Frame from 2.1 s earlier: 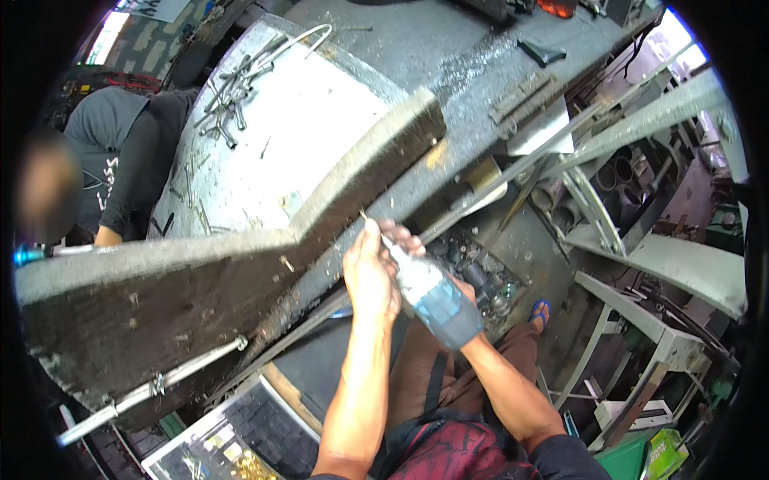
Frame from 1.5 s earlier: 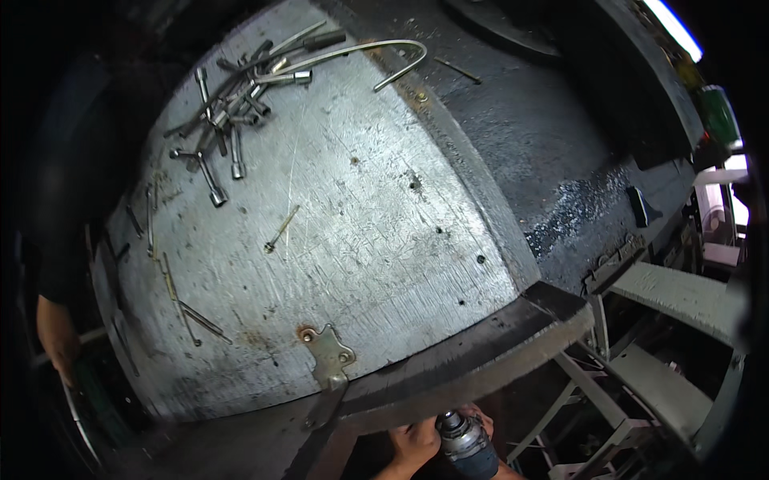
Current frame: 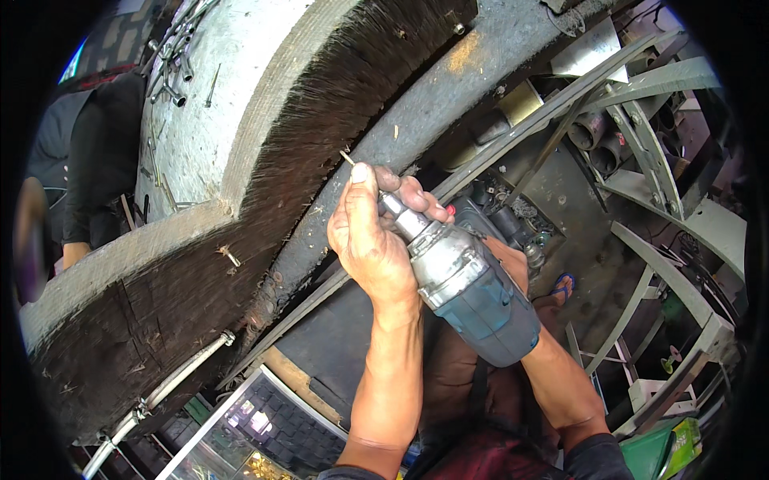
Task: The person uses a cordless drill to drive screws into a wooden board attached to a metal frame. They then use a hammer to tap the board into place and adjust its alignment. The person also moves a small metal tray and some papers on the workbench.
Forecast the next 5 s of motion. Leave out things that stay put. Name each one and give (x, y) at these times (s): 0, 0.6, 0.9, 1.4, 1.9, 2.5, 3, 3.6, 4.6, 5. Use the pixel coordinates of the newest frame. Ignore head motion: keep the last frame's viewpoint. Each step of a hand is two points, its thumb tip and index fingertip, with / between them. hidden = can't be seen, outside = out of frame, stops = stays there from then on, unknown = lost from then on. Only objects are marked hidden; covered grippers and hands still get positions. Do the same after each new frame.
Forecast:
blue and silver cordless drill: (471, 292) (468, 286) (472, 286) (469, 286) (468, 285) (469, 281) (471, 279) (472, 266) (476, 260) (472, 255)
long brass-colored screw: (350, 161) (349, 154) (351, 154) (355, 159) (356, 159) (356, 158) (355, 155) (367, 165) stops
left hand: (349, 169)/(392, 180) (346, 165)/(389, 177) (353, 164)/(391, 175) (373, 163)/(405, 186) (382, 159)/(412, 188) (382, 154)/(417, 180) (371, 165)/(415, 174) (545, 345)/(543, 297) (541, 323)/(543, 291) (540, 318)/(539, 288)
right hand: (454, 267)/(466, 259) (451, 266)/(459, 249) (452, 264)/(460, 247) (452, 264)/(460, 248) (449, 269)/(453, 243) (448, 265)/(456, 248) (446, 267)/(455, 246) (462, 260)/(462, 244) (470, 260)/(476, 246) (469, 254)/(477, 238)

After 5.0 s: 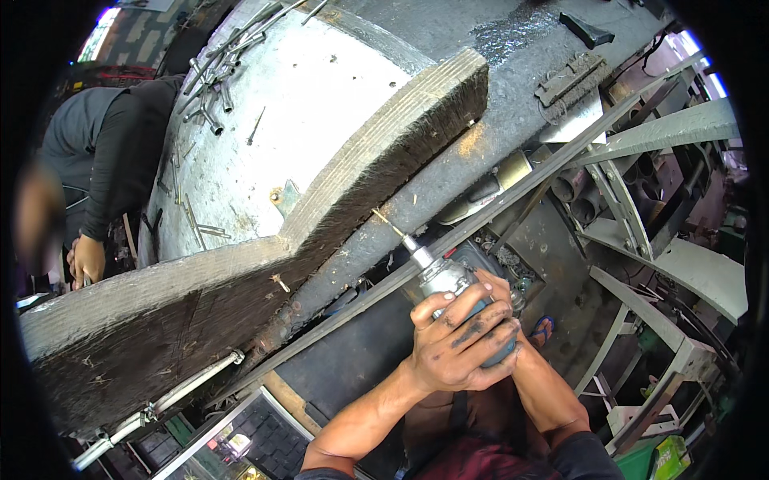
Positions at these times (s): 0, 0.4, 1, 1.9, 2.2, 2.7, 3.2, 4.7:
left hand: (516, 349)/(515, 324) (429, 280)/(403, 262) (486, 326)/(495, 306) stops
right hand: (460, 300)/(467, 287) (440, 298)/(441, 276) (444, 316)/(446, 294) (447, 315)/(454, 298) stops

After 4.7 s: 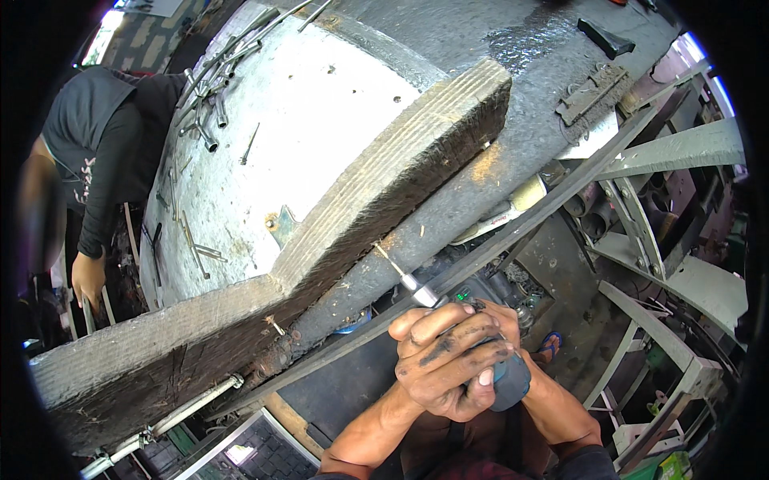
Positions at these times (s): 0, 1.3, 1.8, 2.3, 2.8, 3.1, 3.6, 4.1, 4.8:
blue and silver cordless drill: (473, 342) (471, 340) (470, 337) (469, 333) (453, 328) (447, 323) (450, 321) (447, 319) (442, 314)
left hand: (495, 368)/(505, 345) (496, 367)/(503, 344) (496, 363)/(503, 341) (488, 360)/(493, 339) (514, 384)/(520, 355) (514, 371)/(516, 362) (513, 370)/(516, 361) (513, 370)/(511, 363) (510, 366)/(508, 361)
right hand: (450, 344)/(461, 324) (453, 342)/(460, 323) (453, 343)/(460, 320) (450, 337)/(455, 312) (449, 322)/(449, 302) (451, 313)/(444, 288) (450, 316)/(452, 298) (447, 313)/(446, 294) (446, 309)/(450, 298)

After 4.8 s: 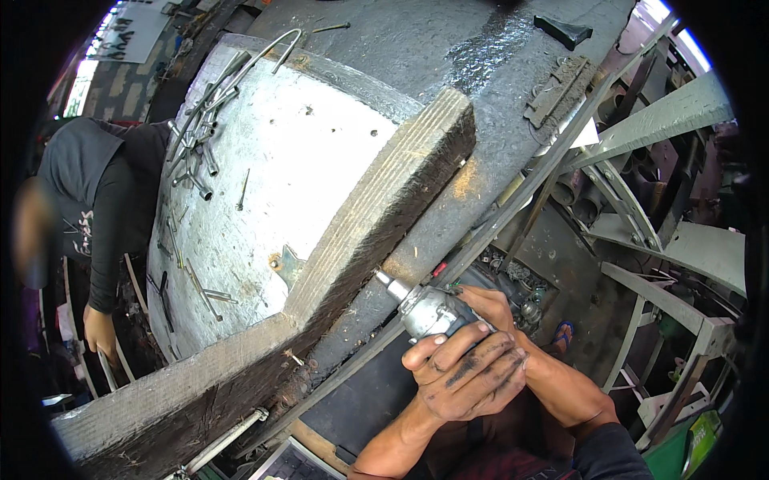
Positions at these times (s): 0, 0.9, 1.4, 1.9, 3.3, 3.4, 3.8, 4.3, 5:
blue and silver cordless drill: (447, 324) (443, 320) (441, 320) (437, 323) (500, 382) (516, 403) hidden hidden hidden
left hand: (518, 363)/(514, 358) (515, 362)/(510, 359) (510, 361)/(509, 355) (507, 360)/(506, 356) (403, 324)/(432, 308) (420, 336)/(451, 326) (446, 448)/(493, 352) (402, 354)/(408, 347) (374, 335)/(378, 324)
right hand: (451, 318)/(453, 308) (449, 316)/(449, 303) (448, 311)/(455, 306) (449, 311)/(447, 285) (465, 358)/(469, 326) (475, 368)/(479, 337) (586, 415)/(610, 384) unknown

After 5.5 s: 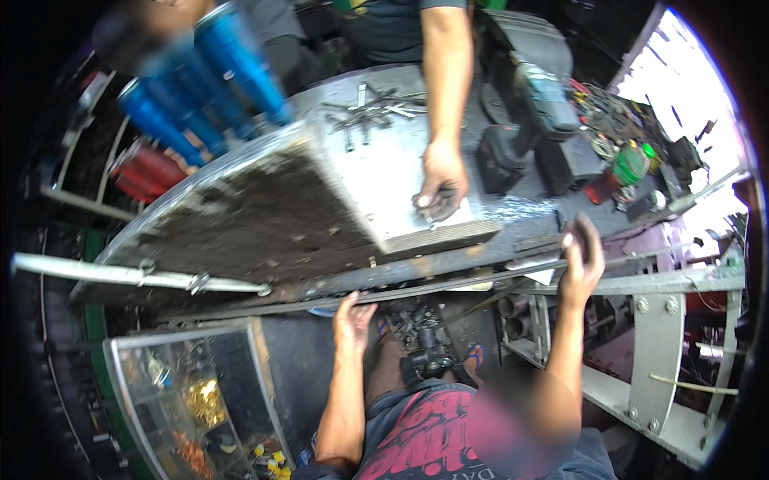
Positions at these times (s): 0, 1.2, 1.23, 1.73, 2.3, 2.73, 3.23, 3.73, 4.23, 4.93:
blue and silver cordless drill: (541, 114) (541, 114) (541, 114) (541, 114) (541, 114) (537, 105) (642, 144) (568, 434) (416, 433) (407, 431)
long hex-head screw: (382, 171) (382, 171) (382, 171) (421, 253) (345, 324) (337, 376) (348, 364) (363, 348) (384, 325) (373, 331)
left hand: (353, 296)/(356, 292) (368, 296)/(366, 298) (369, 295)/(366, 297) (383, 303)/(403, 304) (351, 329)/(357, 326) (342, 381)/(344, 379) (358, 378)/(361, 374) (410, 325)/(428, 313) (373, 358)/(386, 349) (370, 365)/(381, 359)
right hand: (566, 239)/(578, 220) (432, 267)/(441, 240) (425, 265)/(433, 237) (418, 282)/(418, 272) (525, 200)/(544, 180) (509, 116)/(519, 110) (580, 142)/(590, 126) (515, 382)/(529, 361) (397, 417)/(404, 405) (389, 416)/(393, 409)

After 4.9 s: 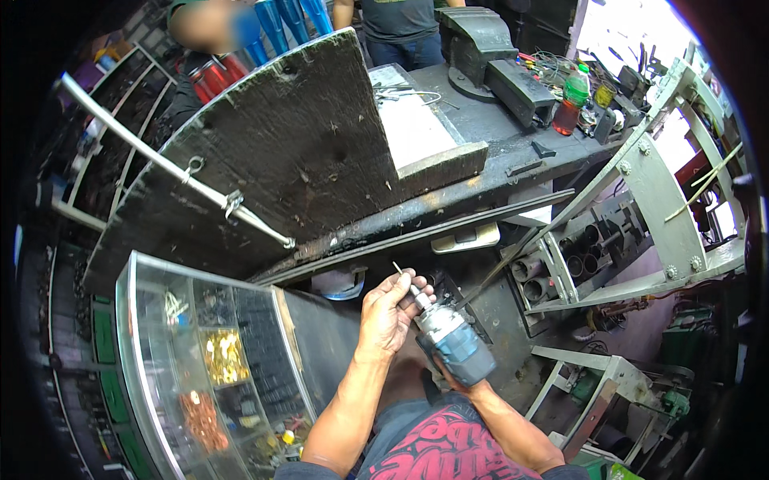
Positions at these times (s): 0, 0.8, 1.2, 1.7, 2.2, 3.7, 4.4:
blue and silver cordless drill: (457, 343) (385, 282) (382, 285) (384, 287) (383, 288) (381, 264) (414, 293)
long hex-head screw: (399, 270) (360, 230) (358, 229) (358, 228) (358, 227) hidden hidden
left hand: (403, 276)/(412, 272) (362, 235)/(373, 241) (361, 236)/(370, 244) (359, 235)/(369, 242) (359, 235)/(369, 243) (372, 232)/(373, 238) (343, 239)/(339, 238)
right hand: (432, 355)/(435, 344) (375, 293)/(383, 284) (375, 295)/(382, 288) (374, 292)/(376, 282) (381, 286)/(375, 285) (366, 285)/(372, 268) (396, 311)/(401, 297)

